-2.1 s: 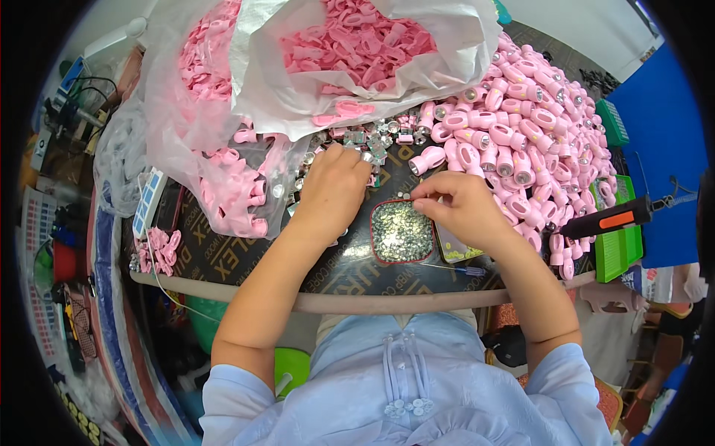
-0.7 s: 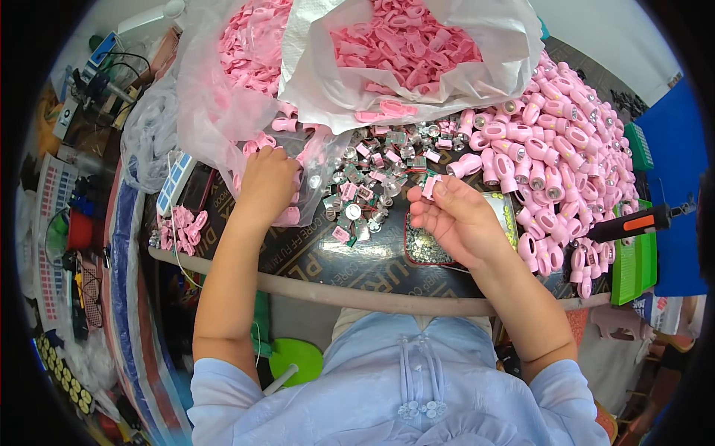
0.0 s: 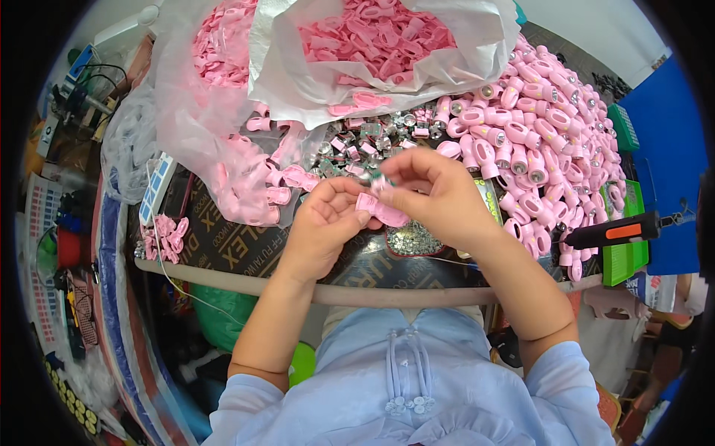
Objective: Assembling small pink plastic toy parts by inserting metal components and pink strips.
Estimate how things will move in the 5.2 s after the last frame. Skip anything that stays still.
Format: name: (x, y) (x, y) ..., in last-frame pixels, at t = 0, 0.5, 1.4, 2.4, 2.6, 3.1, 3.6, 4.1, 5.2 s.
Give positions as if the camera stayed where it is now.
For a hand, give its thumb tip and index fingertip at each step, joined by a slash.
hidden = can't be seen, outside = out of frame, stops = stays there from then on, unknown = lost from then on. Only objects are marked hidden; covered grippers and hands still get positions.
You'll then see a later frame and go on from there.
LED and battery module: (378, 183) (394, 209) (409, 213) (414, 227) (413, 215) (416, 217) (405, 219) (392, 220) (402, 217)
pink flashlight bottom shell: (381, 211) (390, 215) (407, 220) (400, 234) (395, 235) (383, 233) (384, 228) (380, 227) (394, 232)
left hand: (364, 211)/(360, 188) (378, 216)/(373, 197) (386, 220)/(383, 204) (404, 244)/(412, 210) (396, 227)/(394, 192) (403, 235)/(401, 226) (394, 233)/(392, 230) (392, 229)/(391, 203) (396, 220)/(392, 211)
right hand: (386, 191)/(384, 169) (407, 216)/(399, 203) (418, 230)/(416, 203) (436, 218)/(429, 215) (440, 217)/(433, 213) (434, 217)/(425, 215) (414, 225)/(413, 219) (410, 228)/(412, 220) (498, 226)/(502, 228)

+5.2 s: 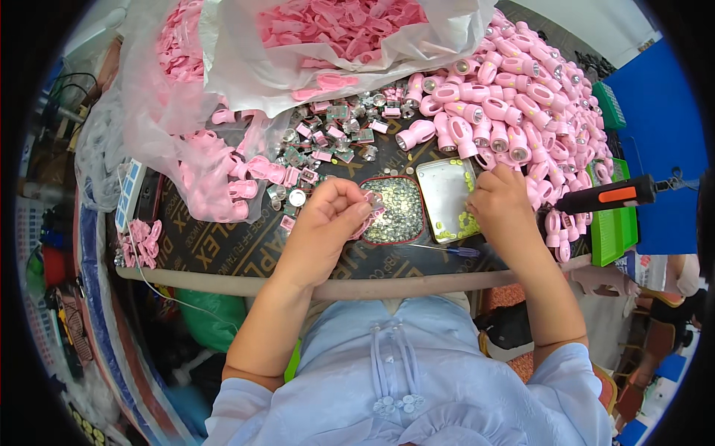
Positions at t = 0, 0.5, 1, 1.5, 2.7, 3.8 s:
LED and battery module: (372, 204) (380, 206) (375, 201) (358, 184) (346, 204) (377, 230)
pink flashlight bottom shell: (364, 220) (381, 214) (376, 211) (356, 192) (346, 210) (373, 233)
pink flashlight top shell: (337, 81) (337, 81) (337, 81) (337, 81) (332, 84) (364, 213)
small yellow switch: hidden hidden hidden (366, 198) (355, 215) (383, 234)
left hand: (366, 208)/(361, 198) (385, 206)/(398, 196) (379, 200)/(396, 189) (356, 187)/(368, 169) (349, 229)/(340, 194) (371, 245)/(371, 196)
right hand: (478, 208)/(482, 209) (417, 228)/(412, 222) (401, 228)/(397, 213) (403, 202)/(386, 180) (335, 80)/(318, 68) (386, 220)/(362, 195)

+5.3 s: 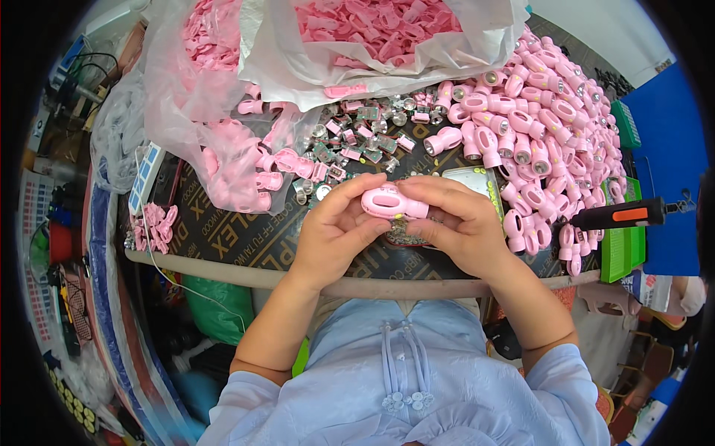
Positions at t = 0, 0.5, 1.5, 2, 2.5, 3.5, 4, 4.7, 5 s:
pink flashlight bottom shell: (392, 216) (399, 215) (410, 215) (410, 214) (404, 214) (403, 216) (407, 213) (453, 191) (452, 192)
pink flashlight top shell: (393, 203) (400, 201) (411, 201) (410, 199) (405, 200) (405, 201) (410, 201) (459, 178) (458, 179)
small yellow switch: (399, 217) (407, 215) (417, 214) (417, 213) (410, 215) (410, 215) (413, 214) (461, 193) (459, 193)
left hand: (385, 227)/(380, 176) (366, 202)/(380, 178) (377, 192)/(394, 177) (379, 198)/(395, 176) (387, 206)/(394, 176) (380, 209)/(389, 183) (387, 203)/(395, 181) (404, 217)/(410, 207) (405, 216)/(413, 204)
right hand: (409, 233)/(404, 188) (414, 226)/(408, 186) (420, 229)/(421, 190) (418, 228)/(420, 187) (414, 229)/(412, 189) (414, 227)/(412, 188) (418, 224)/(416, 188) (459, 204)/(464, 168) (458, 205)/(462, 167)

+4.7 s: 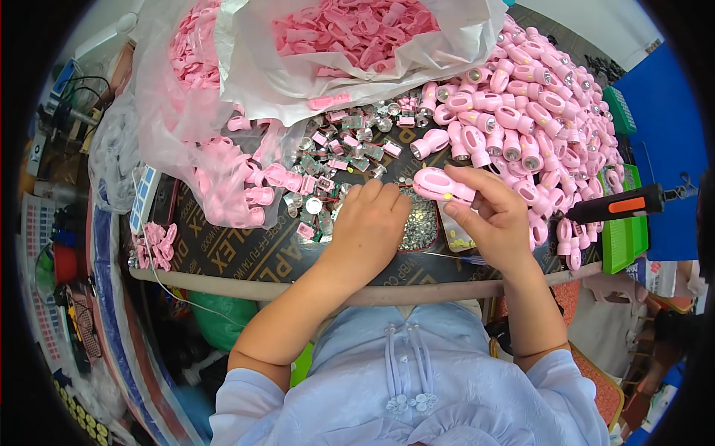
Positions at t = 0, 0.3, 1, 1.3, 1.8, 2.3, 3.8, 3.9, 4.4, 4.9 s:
pink flashlight bottom shell: (440, 195) (439, 196) (431, 208) (431, 206) (430, 207) (430, 222) hidden hidden hidden hidden
pink flashlight top shell: (442, 183) (441, 184) (432, 193) (432, 193) (431, 194) (430, 210) hidden hidden hidden hidden
small yellow switch: (448, 196) (445, 197) (438, 203) (439, 202) (441, 205) (421, 215) hidden hidden hidden hidden
left hand: (395, 223)/(400, 213) (395, 222)/(402, 210) (391, 197)/(393, 193) (390, 197)/(392, 193) (415, 220)/(411, 173) (415, 232)/(422, 187) (332, 207)/(332, 199) (334, 206)/(333, 196) (248, 143)/(253, 134) (243, 131)/(247, 120)
right hand: (447, 208)/(449, 170) (446, 209)/(447, 170) (438, 215)/(436, 176) (437, 212)/(439, 180) (437, 213)/(442, 181) (429, 228)/(428, 194) (500, 111)/(503, 97) (418, 151)/(420, 133) (407, 146)/(399, 138) (396, 148)/(400, 147)

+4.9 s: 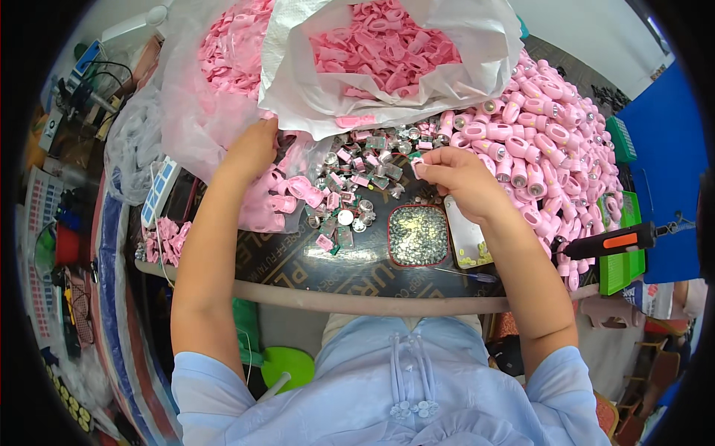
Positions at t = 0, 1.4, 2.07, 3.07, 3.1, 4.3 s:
LED and battery module: (418, 165) (411, 216) (417, 221) stops
pink flashlight bottom shell: hidden (410, 228) (413, 229) (401, 238) (400, 237) (395, 231)
left hand: (268, 140)/(272, 130) (394, 224)/(394, 215) (395, 232)/(392, 220) (399, 235)/(405, 212) (398, 233)/(405, 213) (400, 236)/(401, 229)
right hand: (416, 170)/(419, 169) (427, 227)/(418, 215) (422, 238)/(422, 214) (436, 228)/(429, 225) (436, 229)/(430, 225) (429, 224)/(426, 220)

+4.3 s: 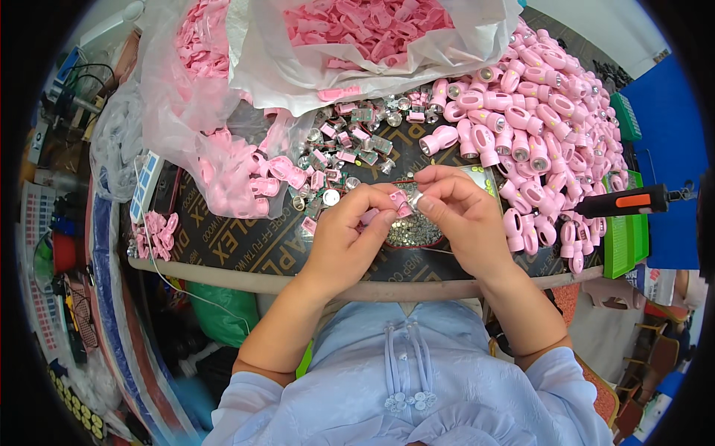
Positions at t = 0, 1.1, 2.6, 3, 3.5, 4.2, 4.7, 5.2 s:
LED and battery module: (406, 200) (392, 212) (401, 206) (397, 200) (371, 190) (365, 200) (365, 199) (372, 199)
pink flashlight bottom shell: (382, 212) (384, 219) (401, 216) (389, 215) (367, 196) (363, 208) (363, 207) (371, 207)
pink flashlight top shell: hidden hidden hidden hidden hidden (389, 45) (390, 86) (390, 157)
left hand: (390, 216)/(391, 209) (397, 223)/(396, 198) (406, 206)/(409, 198) (387, 197)/(394, 194) (362, 199)/(364, 180) (365, 222)/(364, 184) (364, 221)/(365, 183) (372, 223)/(363, 177)
right hand: (422, 202)/(418, 198) (402, 209)/(408, 207) (425, 227)/(424, 218) (417, 238)/(405, 214) (424, 96)/(414, 82) (401, 50)/(394, 43) (405, 96)/(405, 78) (403, 179)/(399, 142)

